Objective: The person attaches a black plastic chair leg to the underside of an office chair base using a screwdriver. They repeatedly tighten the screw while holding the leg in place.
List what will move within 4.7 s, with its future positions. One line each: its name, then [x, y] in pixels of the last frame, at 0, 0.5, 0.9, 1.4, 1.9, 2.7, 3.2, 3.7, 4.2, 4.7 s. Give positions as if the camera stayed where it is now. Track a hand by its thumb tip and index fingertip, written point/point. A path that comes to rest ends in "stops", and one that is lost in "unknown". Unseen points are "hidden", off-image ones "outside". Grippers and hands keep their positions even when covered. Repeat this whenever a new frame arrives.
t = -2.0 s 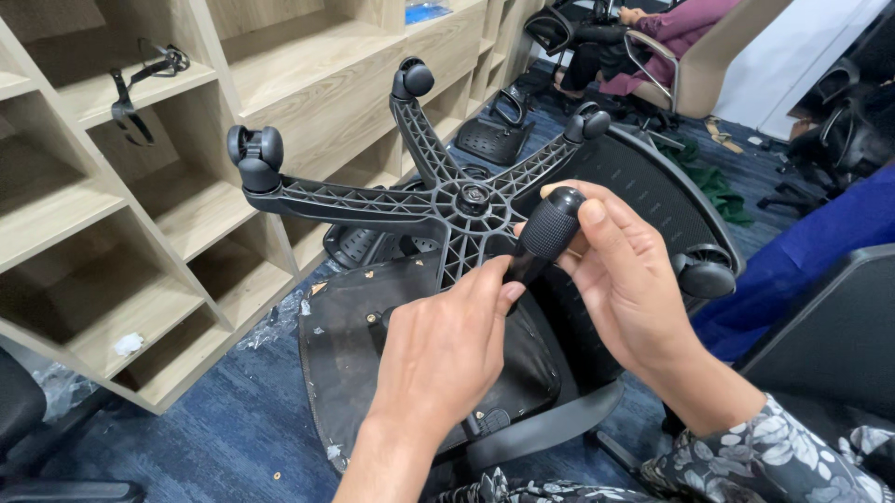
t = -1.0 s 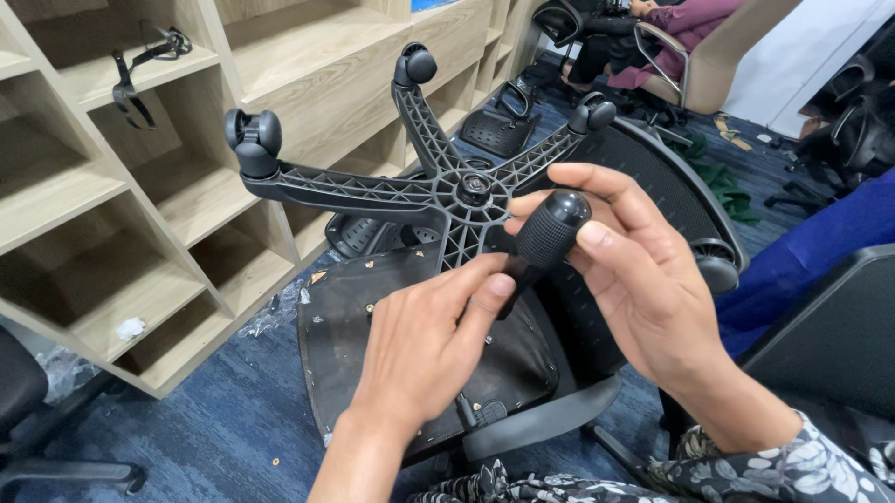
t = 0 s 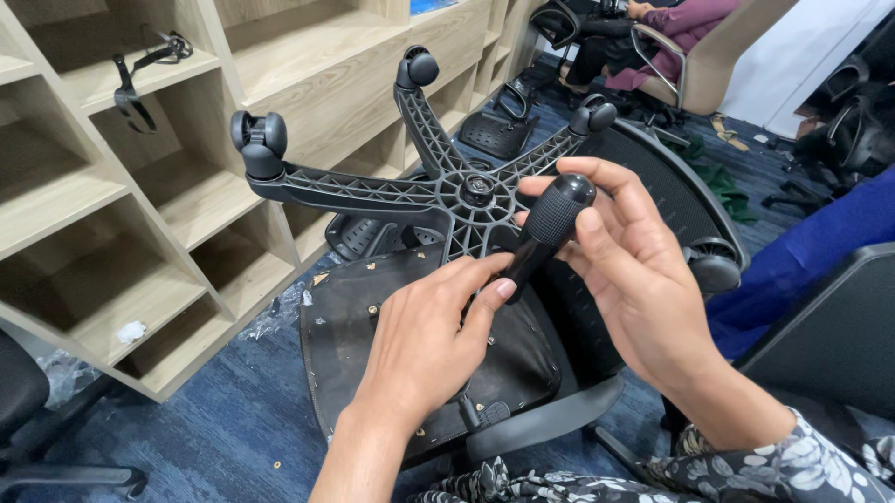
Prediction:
black-handled screwdriver: [545, 232] [534, 245] [542, 236] [508, 245] [545, 239] [535, 235] [532, 234] [515, 265] [532, 227] [530, 237]
left hand: [511, 281]/[506, 263] [530, 322]/[493, 278] [500, 288]/[493, 273] [545, 325]/[481, 255] [531, 297]/[490, 281] [489, 291]/[497, 267] [503, 303]/[494, 264] [535, 333]/[487, 284] [516, 302]/[480, 281] [509, 295]/[496, 276]
right hand: [589, 214]/[566, 169] [579, 229]/[576, 180] [550, 225]/[568, 166] [503, 256]/[508, 206] [522, 244]/[524, 190] [544, 243]/[576, 178] [551, 236]/[559, 169] [523, 314]/[545, 215] [541, 260]/[561, 175] [541, 251]/[557, 139]

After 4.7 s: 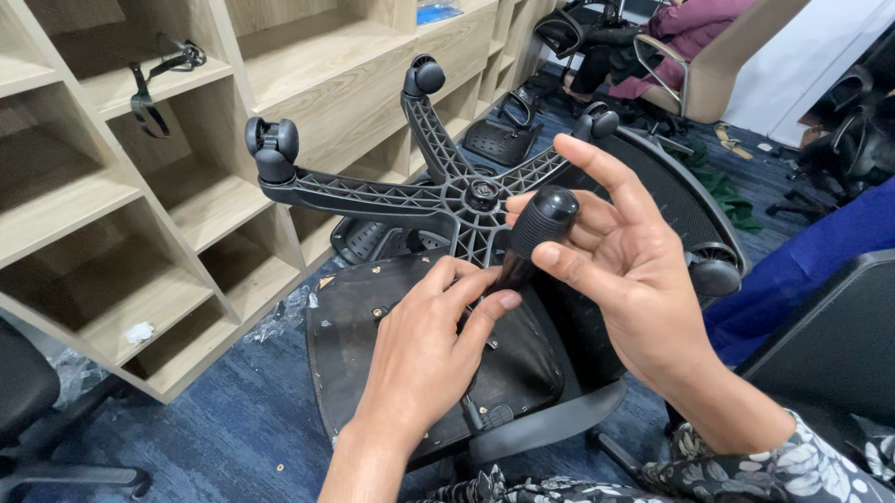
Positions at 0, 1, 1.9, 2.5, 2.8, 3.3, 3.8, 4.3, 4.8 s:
black-handled screwdriver: [533, 239] [546, 244] [525, 231] [514, 237] [538, 254] [535, 245] [514, 246] [514, 233] [505, 243]
left hand: [512, 297]/[500, 279] [520, 316]/[491, 276] [501, 290]/[489, 257] [501, 296]/[483, 262] [527, 318]/[478, 279] [516, 314]/[485, 280] [516, 308]/[478, 277] [501, 298]/[483, 268] [492, 327]/[467, 278]
right hand: [543, 253]/[559, 144] [533, 257]/[536, 175] [550, 220]/[538, 172] [556, 228]/[529, 182] [532, 233]/[550, 188] [521, 248]/[523, 194] [545, 246]/[513, 175] [555, 218]/[545, 171] [538, 229]/[520, 169]

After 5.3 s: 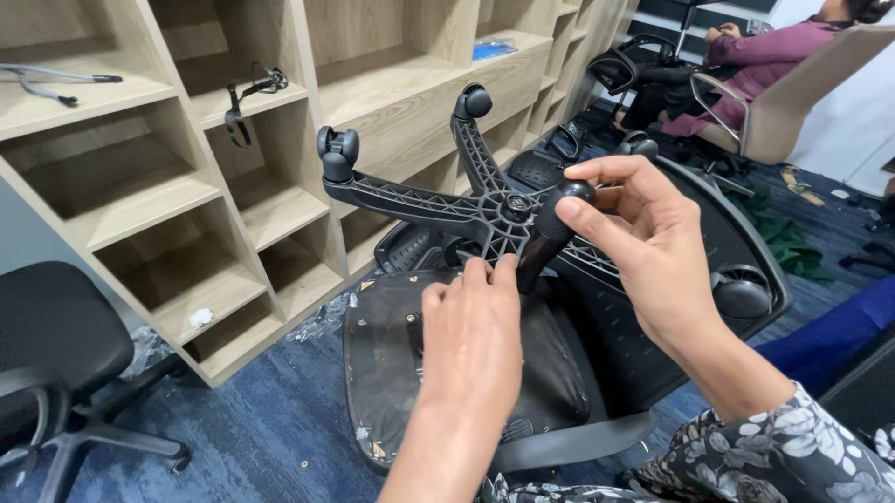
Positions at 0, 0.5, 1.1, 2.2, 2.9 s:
black-handled screwdriver: [551, 233] [542, 229] [546, 224] stops
left hand: [496, 317]/[507, 259] [502, 285]/[510, 254] [512, 281]/[513, 256] [520, 287]/[513, 249] [520, 281]/[517, 253]
right hand: [567, 210]/[573, 178] [577, 205]/[564, 173] [588, 177]/[561, 165] [577, 182]/[539, 156] [593, 175]/[530, 188]

